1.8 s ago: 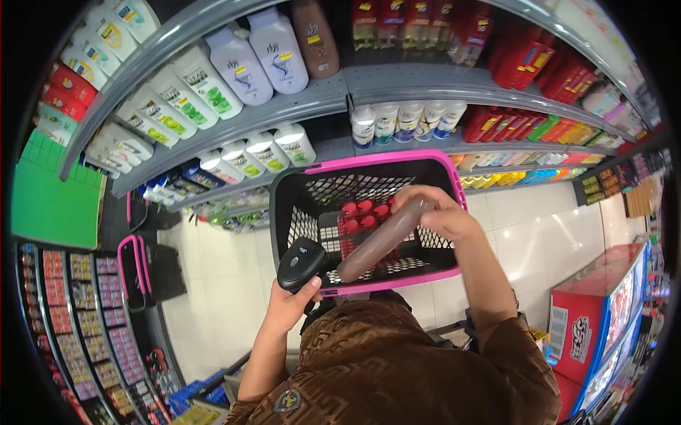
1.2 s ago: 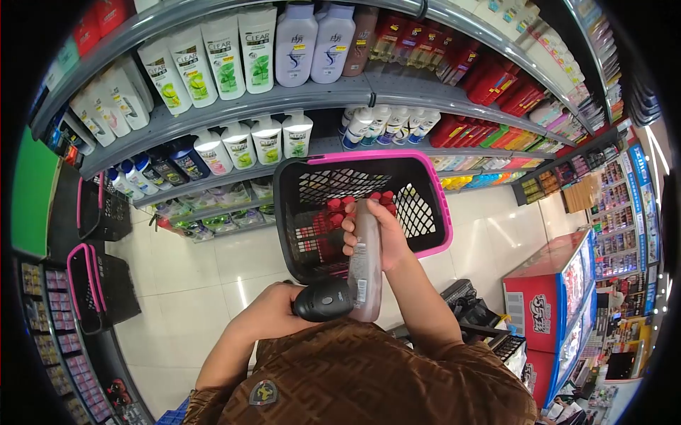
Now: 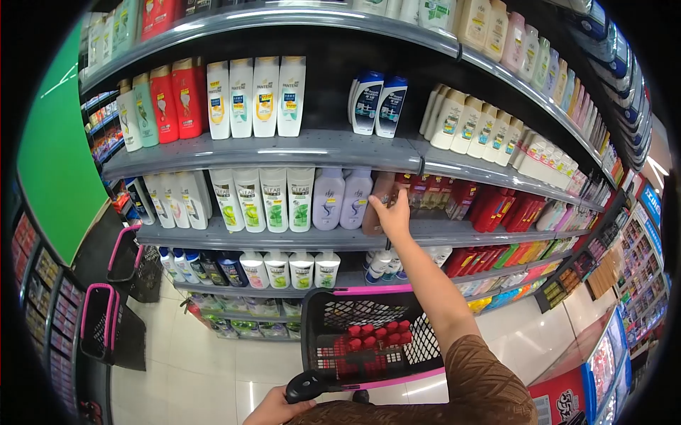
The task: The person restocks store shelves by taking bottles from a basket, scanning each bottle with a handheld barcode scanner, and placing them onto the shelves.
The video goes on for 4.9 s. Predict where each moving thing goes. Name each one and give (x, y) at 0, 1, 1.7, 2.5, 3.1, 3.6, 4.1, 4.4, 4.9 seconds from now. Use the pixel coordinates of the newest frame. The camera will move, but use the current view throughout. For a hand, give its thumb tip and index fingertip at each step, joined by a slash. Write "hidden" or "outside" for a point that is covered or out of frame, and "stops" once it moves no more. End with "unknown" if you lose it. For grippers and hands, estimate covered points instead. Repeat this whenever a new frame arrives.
black handheld barcode scanner: (304, 387) (288, 389) (277, 386) hidden hidden (476, 364) (410, 368) (425, 349) (422, 350)
left hand: (315, 405)/(312, 396) (294, 406)/(294, 398) (281, 404)/(280, 395) unknown
right hand: (372, 197)/(397, 182) (367, 225)/(395, 207) (362, 253)/(382, 235) unknown

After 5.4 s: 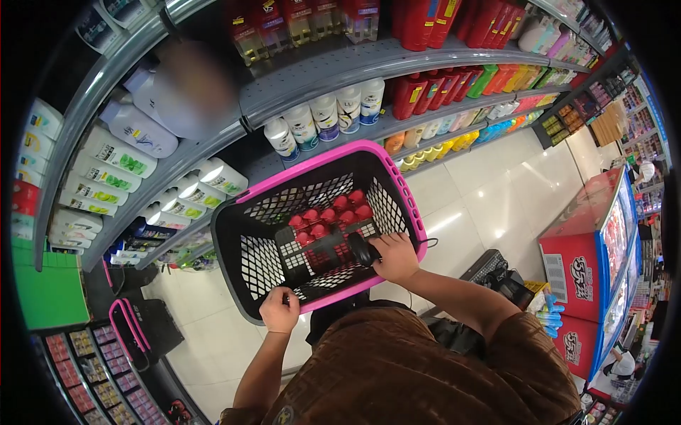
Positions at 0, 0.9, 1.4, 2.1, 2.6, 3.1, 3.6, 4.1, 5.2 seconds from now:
black handheld barcode scanner: (363, 250) (361, 249) (363, 248) (360, 247) (360, 247) (379, 268) (349, 305) (308, 355) (402, 293)
red pump bottle with yellow-green base: hidden hidden (291, 230) (221, 266) (263, 276) (247, 304) (260, 301) (221, 307) (325, 246)
left hand: (290, 293)/(289, 294) (290, 292)/(289, 291) (307, 246)/(296, 230) (238, 276)/(228, 247) (241, 254)/(274, 245) (211, 292)/(271, 245) (202, 300)/(255, 254) (194, 286)/(231, 269) (308, 236)/(336, 223)
right hand: (378, 260)/(372, 241) (376, 260)/(371, 240) (377, 258)/(370, 239) (375, 259)/(369, 241) (374, 261)/(371, 243) (357, 285)/(360, 263) (321, 337)/(319, 294) (294, 369)/(293, 343) (377, 318)/(388, 279)

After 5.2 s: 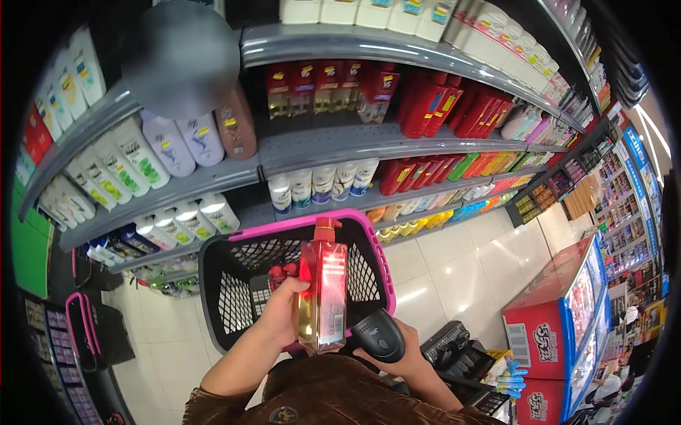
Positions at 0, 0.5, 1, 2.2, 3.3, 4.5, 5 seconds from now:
black handheld barcode scanner: (378, 336) (452, 284) (460, 267) (435, 266) (425, 303) (391, 301) (376, 287)
red pump bottle with yellow-green base: (322, 289) (369, 134) (355, 95) stops
red pump bottle with purple label: hidden hidden hidden hidden hidden (310, 291) (306, 305)
left hand: (306, 280)/(329, 274) (373, 156)/(340, 128) (363, 104)/(327, 94) (363, 125)/(333, 111) (347, 198)/(343, 196) (310, 295)/(303, 285) (243, 285)/(250, 273)
right hand: (355, 355)/(367, 323) (439, 301)/(447, 280) (452, 284)/(456, 267) (428, 281)/(432, 264) (413, 315)/(422, 296) (384, 313)/(389, 298) (367, 296)/(355, 295)

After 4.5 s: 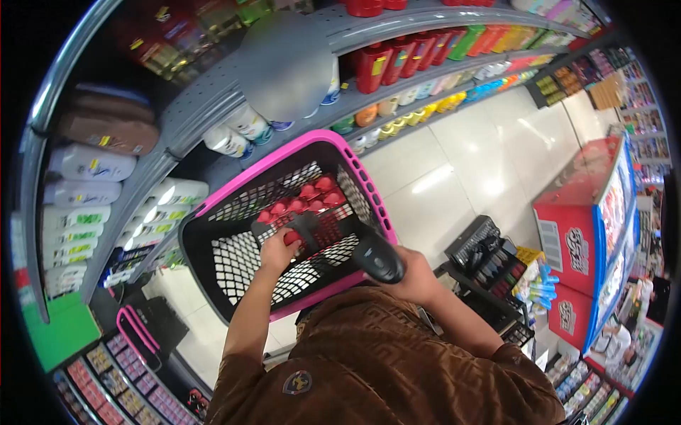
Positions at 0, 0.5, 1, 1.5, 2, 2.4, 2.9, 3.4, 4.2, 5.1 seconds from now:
black handheld barcode scanner: (379, 258) (345, 259) (306, 358) (289, 389) (297, 379) (319, 356) (365, 312) (438, 262) (472, 192) (453, 205)
red pump bottle with purple label: (298, 237) (247, 326) (244, 327) (226, 335) (229, 341) (234, 330) (295, 312) (371, 237) (205, 30) (212, 21)
left hand: (299, 243)/(290, 232) (180, 324)/(186, 300) (212, 327)/(239, 310) (203, 335)/(216, 305) (212, 345)/(220, 311) (222, 343)/(223, 299) (320, 355)/(279, 284) (388, 294)/(373, 242) (231, 42)/(211, 48) (235, 35)/(212, 54)
right hand: (370, 278)/(376, 254) (334, 277)/(325, 268) (280, 374)/(289, 351) (294, 402)/(288, 383) (296, 397)/(305, 382) (304, 373)/(310, 346) (333, 349)/(345, 306) (400, 294)/(409, 251) (460, 216)/(456, 203) (442, 225)/(441, 221)

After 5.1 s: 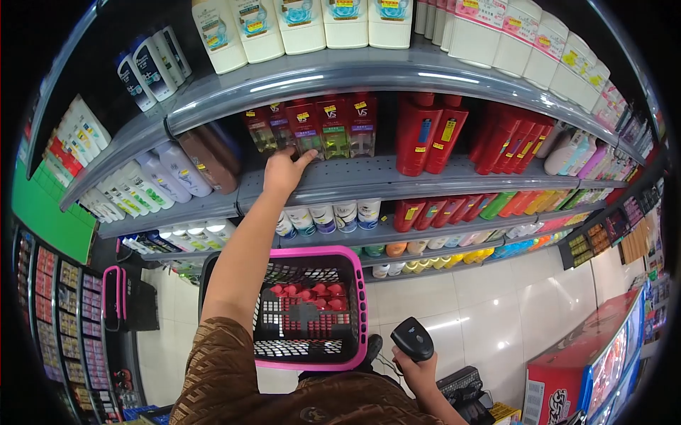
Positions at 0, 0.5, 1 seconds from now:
black handheld barcode scanner: (412, 339) (360, 366) (352, 391)
left hand: (315, 153)/(296, 155) (297, 155)/(290, 149) (324, 320)/(335, 310)
right hand: (396, 350)/(397, 348) (341, 373)/(345, 371) (332, 390)/(336, 387)

